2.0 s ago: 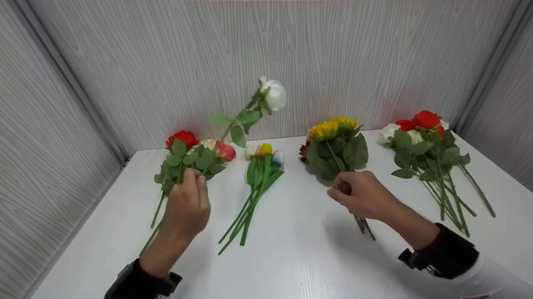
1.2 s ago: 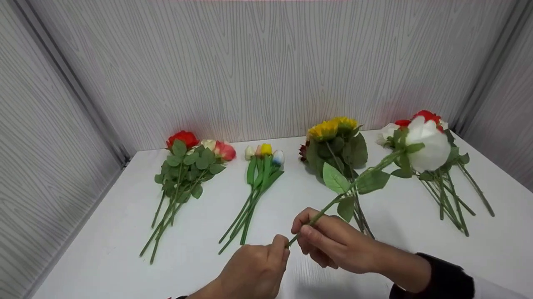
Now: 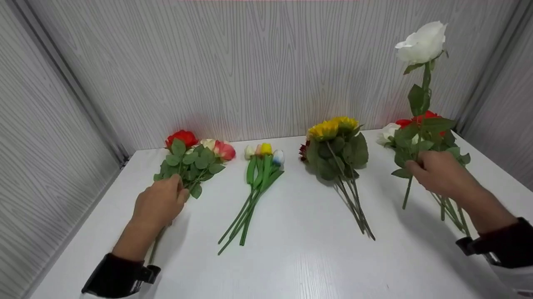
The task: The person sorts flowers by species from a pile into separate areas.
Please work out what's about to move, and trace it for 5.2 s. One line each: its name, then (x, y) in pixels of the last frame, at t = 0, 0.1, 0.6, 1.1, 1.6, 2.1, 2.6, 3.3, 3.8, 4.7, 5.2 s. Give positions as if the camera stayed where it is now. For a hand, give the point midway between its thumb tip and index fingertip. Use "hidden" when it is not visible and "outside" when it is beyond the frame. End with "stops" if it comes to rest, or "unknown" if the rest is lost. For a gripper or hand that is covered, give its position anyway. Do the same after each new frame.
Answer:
white rose: (425, 96) (426, 97) (410, 130) (412, 137) (407, 135) stops
large red rose: (179, 158) (179, 158) (178, 158) (176, 162) (180, 133) (247, 135) (362, 198) (357, 159) (380, 124) (428, 138) (429, 145)
left hand: (181, 188) (178, 192) (176, 208) (173, 200) (186, 181) (233, 204) (299, 285) (307, 258) (244, 190) (171, 221) (179, 210)
right hand: (410, 166) (417, 165) (424, 175) (430, 181) (420, 177) (366, 190) (317, 245) (330, 224) (367, 178) (438, 169) (436, 177)

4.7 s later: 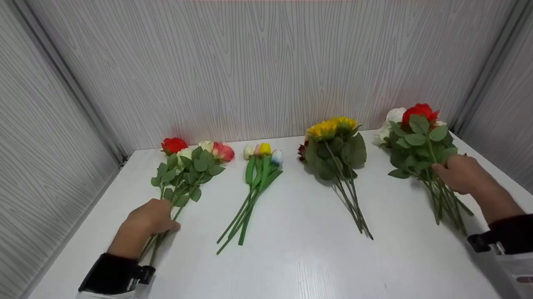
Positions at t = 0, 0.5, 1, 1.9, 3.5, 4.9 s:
pink rose: (205, 169) (202, 169) (203, 146) (326, 154) (410, 105) (449, 156)
cream rose: (198, 157) (198, 157) (198, 157) (198, 157) (198, 157) (194, 145)
left hand: (170, 221) (178, 210) (187, 196) (259, 247) (196, 185) (171, 195)
right hand: (435, 169) (434, 178) (420, 167) (324, 214) (394, 152) (448, 186)

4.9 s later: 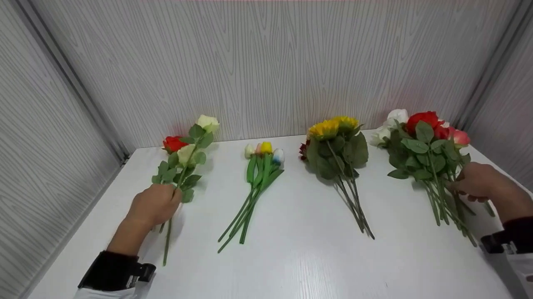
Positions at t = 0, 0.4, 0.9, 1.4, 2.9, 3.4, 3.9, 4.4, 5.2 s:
pink rose: (453, 158) (458, 146) stops
cream rose: (197, 145) (205, 127) (242, 118) (307, 139) (428, 89) (451, 99) (446, 141) (443, 141) (445, 136)
cream rose: (182, 175) (182, 175) (182, 175) (182, 175) (182, 175) (182, 175) (182, 180) (185, 166) (247, 143)
left hand: (172, 193) (181, 186) (202, 191) (245, 215) (231, 201) (179, 205) (168, 218) (177, 197) (223, 201)
right hand: (450, 187) (450, 184) (422, 159) (346, 204) (374, 163) (423, 150) (437, 178) (440, 172) (374, 177)

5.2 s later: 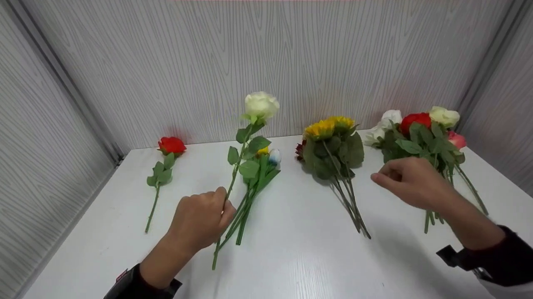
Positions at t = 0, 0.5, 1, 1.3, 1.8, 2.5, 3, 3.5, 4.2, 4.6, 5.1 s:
cream rose: (246, 145) (321, 171) (368, 204) (364, 188) (372, 134) (437, 116) (446, 116) (432, 132) stops
short red rose: (164, 168) (164, 168) (164, 168) (164, 168) (164, 168) (164, 168) (163, 168) (163, 170) (171, 155) (183, 132) (230, 121)
left hand: (220, 202) (266, 245) (284, 273) (286, 271) (244, 212) (164, 197) (148, 220) (144, 222) (156, 192) (165, 185) (197, 192)
right hand: (370, 177) (322, 226) (311, 252) (318, 238) (353, 185) (412, 151) (430, 144) (441, 145) (429, 158) (421, 156) (379, 166)

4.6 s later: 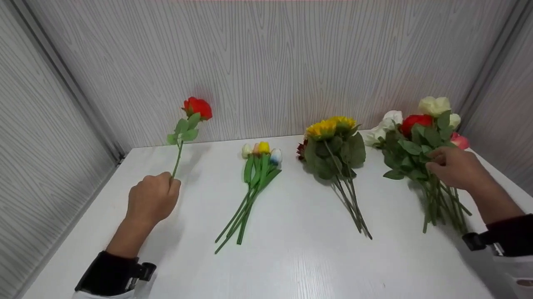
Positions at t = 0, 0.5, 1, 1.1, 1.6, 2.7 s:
short red rose: (186, 130) (233, 120) (279, 132) (287, 138) (347, 173) (377, 139)
left hand: (167, 183) (198, 191) (229, 210) (235, 216) (267, 258) (265, 247)
right hand: (423, 156) (381, 166) (347, 195) (341, 201) (317, 226) (342, 201)

